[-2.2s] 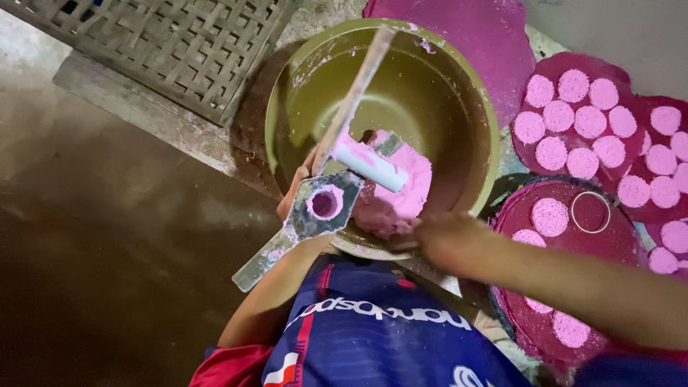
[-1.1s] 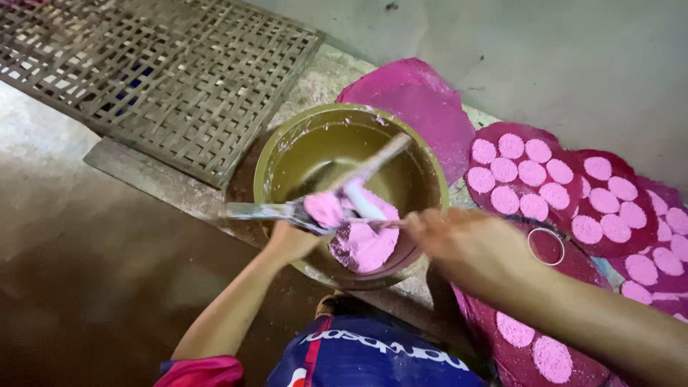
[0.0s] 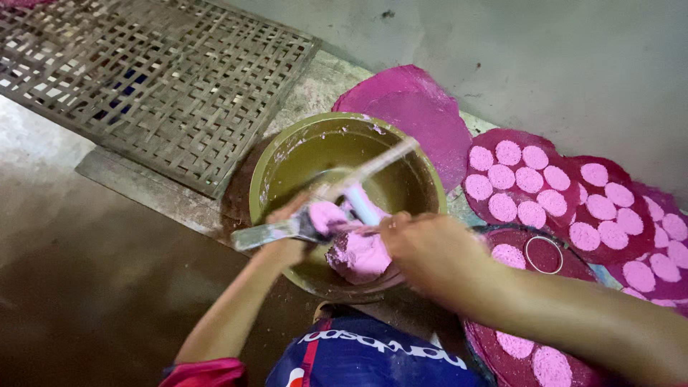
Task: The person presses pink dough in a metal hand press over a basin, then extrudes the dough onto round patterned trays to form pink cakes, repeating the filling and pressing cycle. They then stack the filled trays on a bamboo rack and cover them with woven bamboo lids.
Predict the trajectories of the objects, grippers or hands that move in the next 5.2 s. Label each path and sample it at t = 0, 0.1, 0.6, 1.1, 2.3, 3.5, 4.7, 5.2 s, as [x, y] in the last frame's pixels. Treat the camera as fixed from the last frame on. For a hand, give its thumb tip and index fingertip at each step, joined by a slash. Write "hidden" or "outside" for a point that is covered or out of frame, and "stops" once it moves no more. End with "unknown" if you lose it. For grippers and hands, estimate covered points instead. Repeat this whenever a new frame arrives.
metal hand press with brass barrel: [320, 217] [308, 212] [289, 188] [298, 181] [445, 321] outside [577, 369] [556, 302]
flat narrow spatula: [357, 228] [361, 217] [353, 196] [354, 194] hidden [379, 268] stops
round dark-rimmed tray with red mesh: [534, 310] [534, 310] [534, 310] [534, 310] [534, 310] [519, 331] [538, 338] [538, 338]
left hand: [323, 221]/[317, 197] [319, 204]/[313, 185] [310, 191]/[308, 187] [315, 195]/[298, 164] [432, 339]/[442, 302] [481, 260]/[485, 247] [538, 271]/[556, 268] [499, 221]/[508, 225]
right hand: [409, 250]/[399, 233] [425, 241]/[414, 220] [406, 232]/[395, 199] [374, 221]/[365, 203] [515, 379]/[511, 363] outside outside [590, 329]/[568, 365]

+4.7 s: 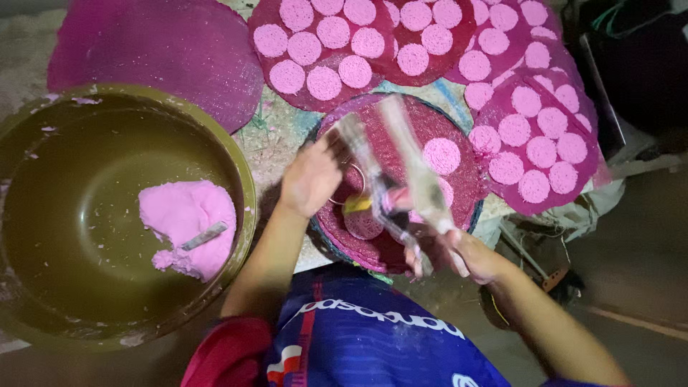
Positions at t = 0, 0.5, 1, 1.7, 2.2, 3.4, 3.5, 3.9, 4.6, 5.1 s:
metal hand press with brass barrel: [406, 200] [358, 157] [366, 150] [364, 143] [358, 144] [443, 187] [433, 185] [399, 177] [398, 173] [410, 163]
left hand: [309, 147]/[345, 122] [265, 112]/[275, 110] [275, 107]/[291, 108] [276, 101]/[289, 102] [264, 87]/[280, 85] [344, 112]/[403, 110] [332, 107]/[382, 113] [307, 121]/[333, 137] [307, 117]/[334, 135] [318, 109]/[342, 128]
right hand: [453, 230]/[409, 229] [392, 162]/[402, 200] [390, 161]/[419, 191] [386, 152]/[405, 181] [382, 159]/[378, 160] [475, 201]/[462, 232] [465, 190]/[455, 224] [425, 185]/[435, 211] [424, 181]/[426, 189] [432, 171]/[443, 185]

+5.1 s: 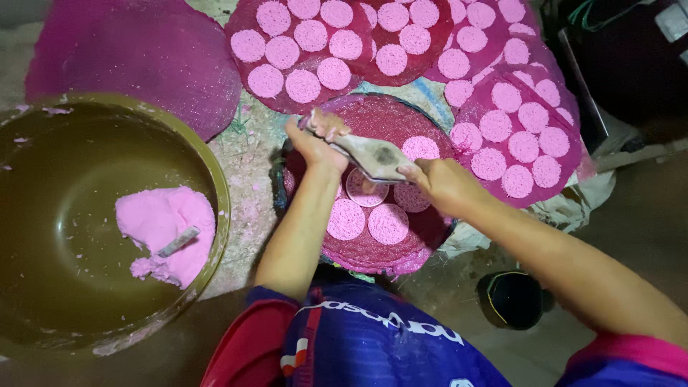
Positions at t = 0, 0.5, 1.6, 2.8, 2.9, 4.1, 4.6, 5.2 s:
metal hand press with brass barrel: [381, 160] [394, 155] [481, 182] outside [65, 377] outside [48, 265] [84, 252]
flat narrow spatula: [178, 242] [178, 242] [178, 242] [178, 224] [182, 225] [227, 237] [143, 212] [123, 230]
white ring mold: [367, 186] [370, 186] [354, 156] [324, 136] stops
left hand: [288, 110]/[312, 128] [335, 144]/[353, 148] [361, 183]/[337, 125] outside outside [16, 290]/outside [74, 275]/[18, 246] [113, 263]/[100, 236]
right hand: [401, 168]/[416, 181] [419, 169]/[422, 180] [498, 212]/[461, 214] [154, 273]/[130, 270] [111, 227]/[81, 240] [193, 256]/[177, 258] [74, 241]/[68, 235] [74, 267]/[59, 261]

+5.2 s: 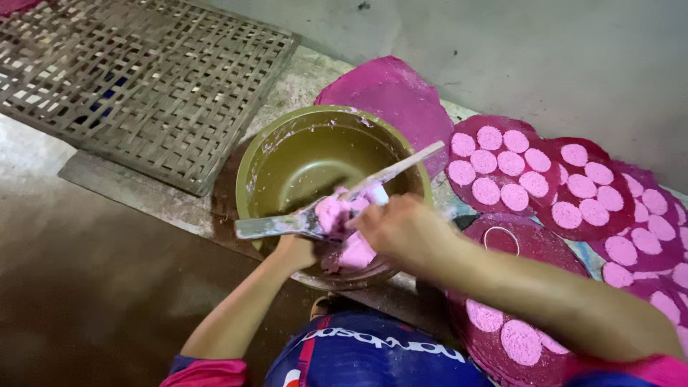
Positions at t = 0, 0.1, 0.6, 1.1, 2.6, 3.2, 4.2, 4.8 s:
metal hand press with brass barrel: [328, 217] [336, 227] [332, 223] [320, 209] [313, 168] [455, 307] [651, 383] [584, 340]
flat narrow spatula: [353, 219] [352, 218] [347, 214] [343, 210] [374, 241] stops
round dark-rimmed tray with red mesh: [520, 301] [520, 301] [520, 301] [520, 301] [520, 301] [520, 301] [520, 301] [517, 316]
left hand: [338, 236]/[342, 215] [341, 241]/[348, 220] [330, 215]/[328, 189] [323, 206]/[314, 186] [322, 201]/[325, 193] [450, 307]/[438, 291] [476, 223]/[474, 210] [436, 294]/[433, 274]
right hand: [384, 232]/[381, 223] [372, 246]/[368, 233] [361, 238]/[364, 229] [375, 218]/[368, 206] [379, 223]/[372, 201] [508, 363]/[519, 347] outside outside/[555, 361]

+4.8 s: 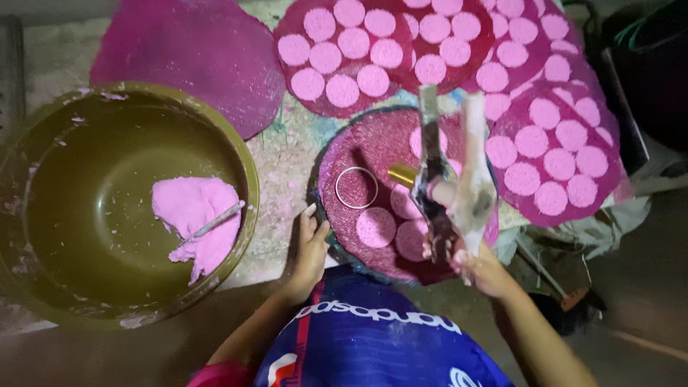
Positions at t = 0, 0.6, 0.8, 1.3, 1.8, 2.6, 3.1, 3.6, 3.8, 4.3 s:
metal hand press with brass barrel: [449, 196] [388, 191] [372, 177] [374, 172] [356, 169] [366, 156] [468, 167] [506, 184] [498, 185] [402, 143]
white ring mold: [356, 187] [356, 187] [356, 187] [356, 187] [356, 187] [356, 187] [354, 195] [384, 164] stops
left hand: [327, 222]/[318, 203] [288, 136]/[315, 128] [279, 129]/[293, 127] [297, 135]/[305, 134] [275, 123]/[286, 127] [273, 106]/[300, 100] [349, 221]/[350, 163] [383, 186]/[379, 134] [394, 167]/[383, 135] [305, 92]/[333, 107]
right hand: [460, 257]/[438, 225] [430, 193]/[413, 233] [409, 177]/[421, 221] [400, 180]/[425, 218] [381, 180]/[398, 212] [394, 170]/[398, 186] [509, 202]/[461, 197] [544, 226]/[495, 191] [532, 221]/[482, 215] [429, 151]/[444, 185]

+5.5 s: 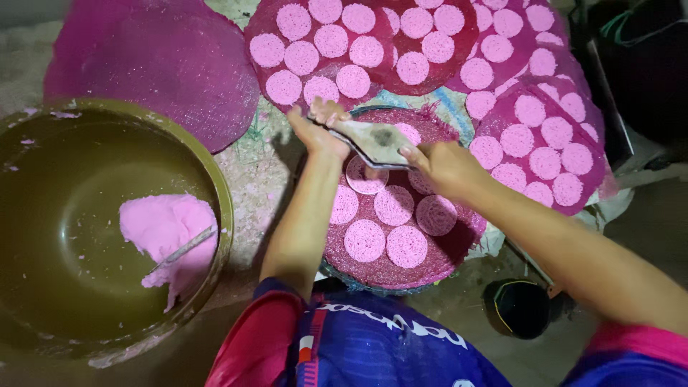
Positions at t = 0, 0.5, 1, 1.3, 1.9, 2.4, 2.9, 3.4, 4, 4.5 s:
metal hand press with brass barrel: [380, 144] [382, 135] [415, 124] [448, 150] [520, 199] [516, 197] [508, 196] [367, 262] outside [26, 319]
white ring mold: [367, 175] [367, 175] [367, 175] [368, 175] [346, 136] [367, 133] [362, 132] [359, 126] stops
left hand: [294, 102]/[311, 115] [293, 92]/[322, 88] [347, 154]/[352, 145] [352, 185]/[358, 155] [347, 161]/[334, 102] [376, 149]/[365, 97] [346, 122]/[344, 116] [383, 278]/[388, 261] outside [66, 337]/[74, 318]
right hand: [402, 152]/[417, 168] [406, 146]/[420, 159] [436, 145]/[431, 166] [468, 180]/[448, 196] [529, 228]/[498, 230] [528, 230]/[492, 232] [519, 231]/[486, 230] [409, 304]/[420, 269] outside [75, 258]/[24, 235]

